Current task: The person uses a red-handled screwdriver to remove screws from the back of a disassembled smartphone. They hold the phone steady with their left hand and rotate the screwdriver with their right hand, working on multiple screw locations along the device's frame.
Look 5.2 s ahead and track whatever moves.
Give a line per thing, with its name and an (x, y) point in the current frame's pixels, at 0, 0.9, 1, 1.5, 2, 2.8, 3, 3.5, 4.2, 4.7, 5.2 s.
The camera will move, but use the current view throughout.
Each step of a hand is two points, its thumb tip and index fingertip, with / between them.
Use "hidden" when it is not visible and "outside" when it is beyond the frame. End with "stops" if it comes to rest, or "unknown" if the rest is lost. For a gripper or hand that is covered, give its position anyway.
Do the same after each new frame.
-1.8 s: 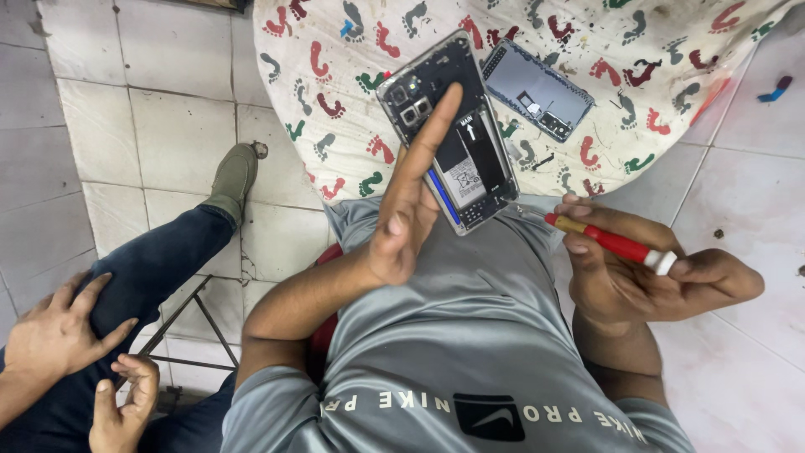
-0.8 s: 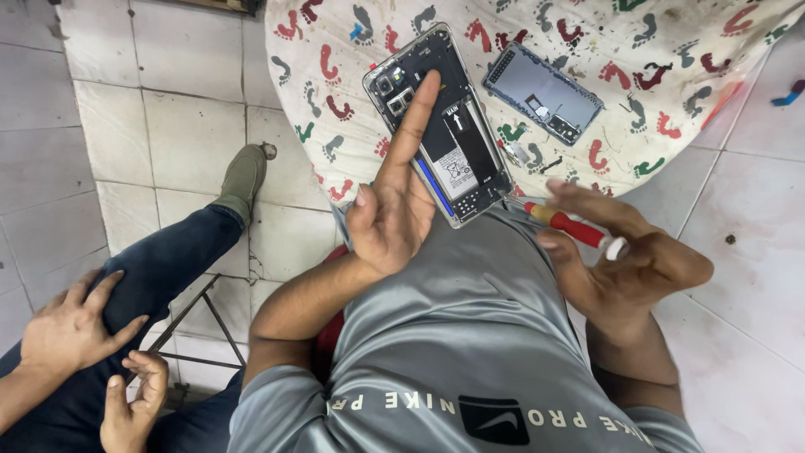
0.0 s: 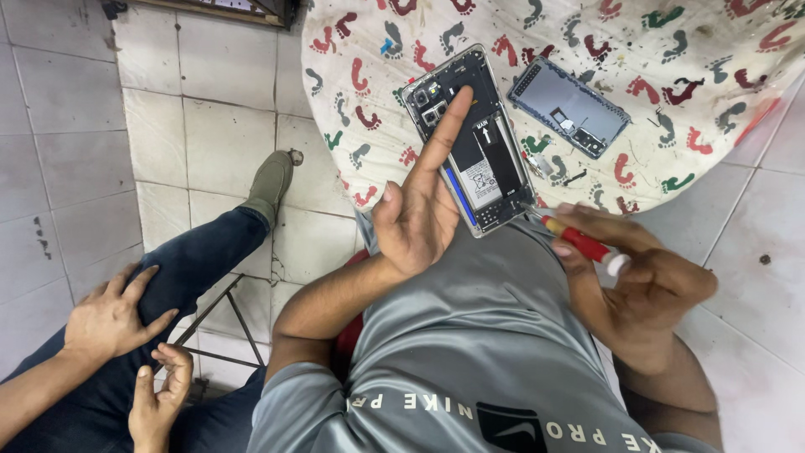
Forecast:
opened smartphone with exposed internals: (469, 141) (466, 137) (469, 142) (507, 178) (509, 185) (649, 258) (652, 256) (526, 185) (460, 142) stops
red and yellow screwdriver with white cap: (575, 238) (572, 239) (578, 242) (632, 232) (625, 234) (733, 362) (735, 365) (659, 266) (647, 260) (618, 275) (584, 263)
left hand: (387, 185)/(461, 102) (392, 178)/(459, 101) (413, 181)/(461, 107) (531, 241)/(534, 220) (523, 223)/(519, 212) (655, 278)/(652, 278) (656, 283)/(652, 277) (541, 205)/(537, 203) (378, 215)/(449, 76) (377, 205)/(450, 74) (376, 192)/(453, 77)
right hand: (559, 241)/(640, 257) (536, 238)/(628, 262) (549, 236)/(641, 260) (626, 226)/(737, 236) (598, 234)/(714, 237) (719, 335)/(735, 341) (719, 340)/(723, 346) (630, 253)/(767, 311) (616, 255)/(741, 293) (592, 268)/(704, 318) (551, 263)/(666, 297)

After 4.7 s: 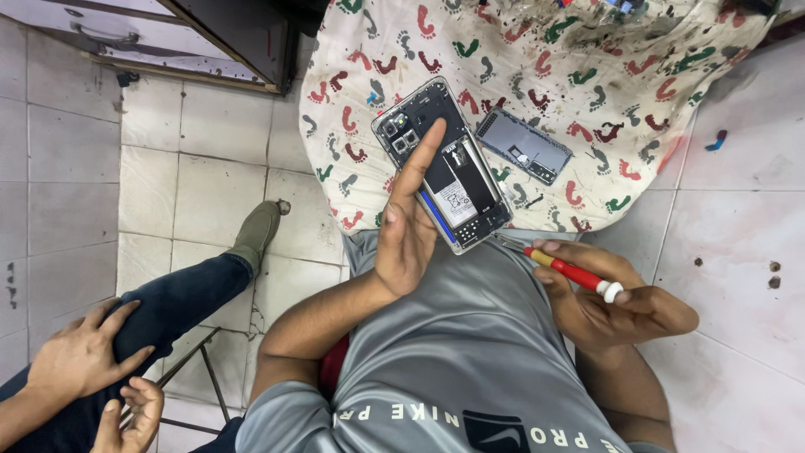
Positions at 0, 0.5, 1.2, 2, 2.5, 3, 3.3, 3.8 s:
opened smartphone with exposed internals: (441, 166) (442, 169) (439, 174) (444, 172) (480, 213) stops
red and yellow screwdriver with white cap: (561, 267) (535, 255) (527, 260) (520, 255) (588, 240) (584, 252) (579, 257) (585, 282)
left hand: (390, 204)/(435, 126) (388, 199)/(436, 130) (382, 182)/(436, 130) (391, 176)/(440, 129) (495, 242)/(502, 214) (497, 235)/(494, 227) (499, 241)/(498, 230) (491, 237)/(485, 227)
right hand: (543, 264)/(621, 291) (513, 260)/(590, 270) (510, 264)/(576, 276) (509, 259)/(562, 270) (582, 243)/(654, 255) (567, 255)/(648, 258) (564, 257)/(636, 273) (577, 283)/(581, 263)

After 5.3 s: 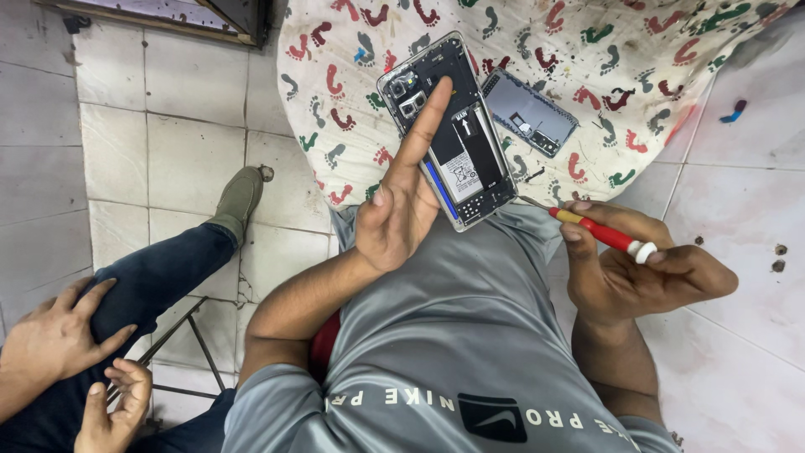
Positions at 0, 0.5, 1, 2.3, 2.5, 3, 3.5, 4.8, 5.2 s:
opened smartphone with exposed internals: (447, 132) (450, 134) (439, 135) (457, 140) (454, 134) (486, 177) (483, 180) (491, 186) (489, 188)
red and yellow screwdriver with white cap: (589, 225) (571, 218) (558, 229) (561, 240) (562, 235) (617, 222) (596, 235) (607, 233) (573, 212)
left hand: (384, 195)/(441, 87) (379, 188)/(445, 92) (371, 183)/(436, 93) (383, 177)/(451, 100) (379, 168)/(447, 91) (502, 222)/(512, 176) (498, 210)/(494, 197) (507, 228)/(501, 143) (511, 226)/(487, 125)
right hand: (570, 219)/(648, 234) (549, 220)/(626, 234) (542, 228)/(618, 246) (536, 231)/(612, 263) (544, 233)/(612, 259) (612, 222)/(707, 226) (594, 239)/(703, 244) (590, 230)/(677, 256) (555, 215)/(637, 242)

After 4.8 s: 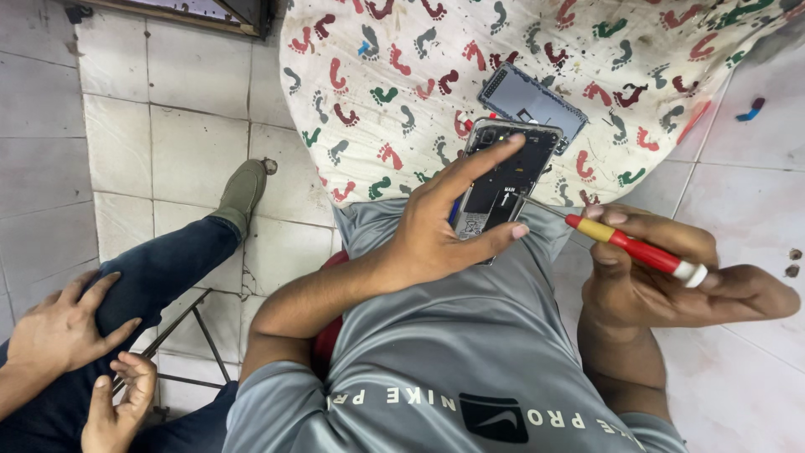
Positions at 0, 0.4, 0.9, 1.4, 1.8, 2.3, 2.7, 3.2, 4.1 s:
opened smartphone with exposed internals: (498, 190) (495, 191) (490, 200) (492, 198) (494, 197) (464, 183) (425, 156) (428, 161) (526, 158)
red and yellow screwdriver with white cap: (619, 239) (583, 218) (560, 217) (561, 221) (552, 228) (594, 119) (468, 167) hidden hidden
left hand: (514, 233)/(509, 145) (518, 230)/(494, 127) (487, 186)/(496, 123) (483, 183)/(475, 109) (485, 178)/(444, 96) (430, 124)/(495, 128) (383, 107)/(456, 97) (381, 117)/(478, 102) (381, 114)/(506, 141)
right hand: (601, 237)/(692, 265) (564, 221)/(650, 251) (531, 205)/(636, 233) (536, 218)/(587, 203) (535, 225)/(570, 198) (577, 118)/(618, 80) (474, 172)/(471, 153) (477, 224)/(478, 200) (587, 118)/(639, 87)

